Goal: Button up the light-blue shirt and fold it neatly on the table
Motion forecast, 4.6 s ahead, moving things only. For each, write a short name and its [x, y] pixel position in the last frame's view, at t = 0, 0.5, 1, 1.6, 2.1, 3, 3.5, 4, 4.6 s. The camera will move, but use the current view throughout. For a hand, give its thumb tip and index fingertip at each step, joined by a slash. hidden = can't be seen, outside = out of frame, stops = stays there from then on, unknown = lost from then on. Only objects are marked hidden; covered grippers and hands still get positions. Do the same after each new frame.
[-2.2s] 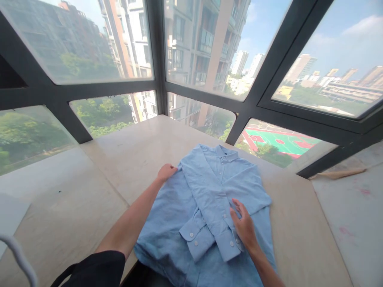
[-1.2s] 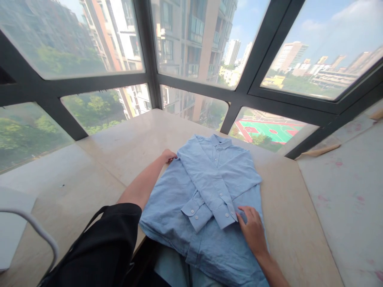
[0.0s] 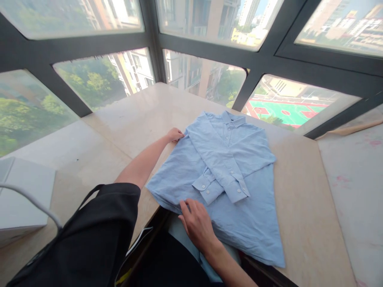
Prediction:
left hand: [186, 136]/[183, 139] [184, 136]/[183, 138] [184, 136]/[182, 138] [184, 134]/[183, 136] [182, 134]/[182, 137] [168, 167]/[161, 172] [153, 180]/[144, 176] [208, 183]/[202, 178] [200, 168]/[196, 170]
right hand: [182, 213]/[180, 204] [192, 203]/[187, 209] [192, 205]/[190, 213] [196, 210]/[193, 216] [198, 218]/[191, 218] [244, 212]/[241, 203] [249, 210]/[245, 204] [250, 197]/[248, 191] [235, 182]/[241, 191]

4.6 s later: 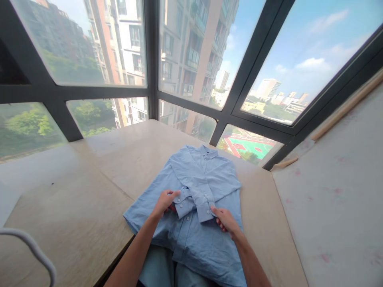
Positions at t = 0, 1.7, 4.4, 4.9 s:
left hand: [180, 193]/[177, 196] [182, 181]/[182, 182] [182, 147]/[182, 146] [185, 144]/[184, 144]
right hand: [210, 206]/[215, 216] [219, 227]/[218, 229] unknown

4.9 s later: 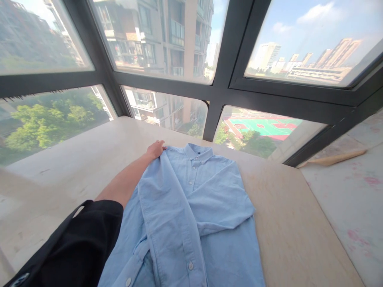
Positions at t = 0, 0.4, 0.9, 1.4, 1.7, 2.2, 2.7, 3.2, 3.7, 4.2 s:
light-blue button-up shirt: [186, 217] [186, 217] [185, 217] [184, 217] [189, 219] [203, 223] [199, 224] [195, 253] stops
left hand: [166, 147]/[166, 146] [168, 150]/[169, 152] [177, 148]/[173, 147] [178, 149]/[174, 145] [183, 150]/[178, 146] [196, 149]/[190, 145] [185, 141]/[184, 143] [207, 200]/[205, 183] [171, 198]/[168, 182] [148, 194]/[147, 181]

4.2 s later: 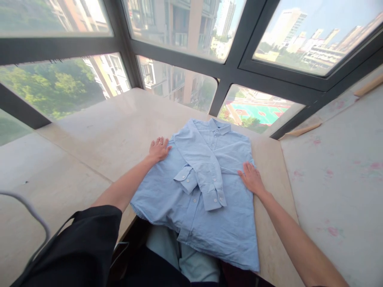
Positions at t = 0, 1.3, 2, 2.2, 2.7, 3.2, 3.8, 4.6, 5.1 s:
left hand: [170, 146]/[167, 139] [185, 189]/[188, 189] [195, 185]/[194, 183] [192, 186]/[198, 184] [198, 192]/[205, 190] [185, 192]/[191, 185] [192, 191]/[194, 173] stops
right hand: [240, 171]/[243, 164] [213, 191]/[213, 178] [216, 177]/[221, 173] [215, 183]/[218, 184] [228, 168]/[223, 171] [220, 190]/[222, 190] [203, 169]/[206, 158] [203, 171]/[204, 161] [216, 191]/[216, 179]

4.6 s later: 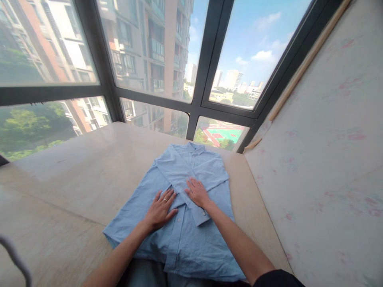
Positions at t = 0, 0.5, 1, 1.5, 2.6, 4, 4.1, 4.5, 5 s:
light-blue button-up shirt: [183, 199] [183, 199] [183, 199] [183, 199] [183, 199] [186, 199] [187, 199] [187, 202] [185, 208]
left hand: [176, 210]/[177, 193] [177, 209]/[177, 195] [175, 212]/[175, 198] [175, 217]/[174, 199] [127, 251]/[147, 232] [135, 253]/[137, 256] [136, 253]/[140, 254] [141, 264]/[139, 261] [147, 263]/[144, 250]
right hand: [186, 190]/[186, 181] [199, 207]/[198, 196] [192, 208]/[191, 192] [177, 211]/[178, 196] [205, 285]/[196, 249] [218, 257]/[212, 251] [221, 258]/[215, 252] [233, 270]/[227, 263] [230, 267]/[224, 265]

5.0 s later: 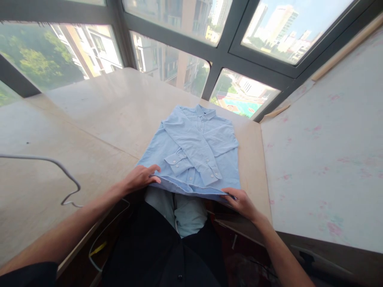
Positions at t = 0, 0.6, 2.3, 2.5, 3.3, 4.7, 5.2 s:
light-blue button-up shirt: [193, 153] [193, 151] [194, 153] [193, 157] [203, 152] [196, 148] [196, 146]
left hand: [161, 179]/[158, 174] [156, 170]/[162, 175] [169, 171]/[170, 174] [164, 175]/[164, 180] [168, 137]/[173, 142] [173, 108]/[174, 105] [191, 114]/[191, 114]
right hand: [223, 195]/[218, 194] [226, 182]/[218, 181] [220, 184]/[212, 182] [222, 194]/[216, 195] [224, 153]/[221, 152] [228, 128]/[229, 129] [213, 118]/[212, 119]

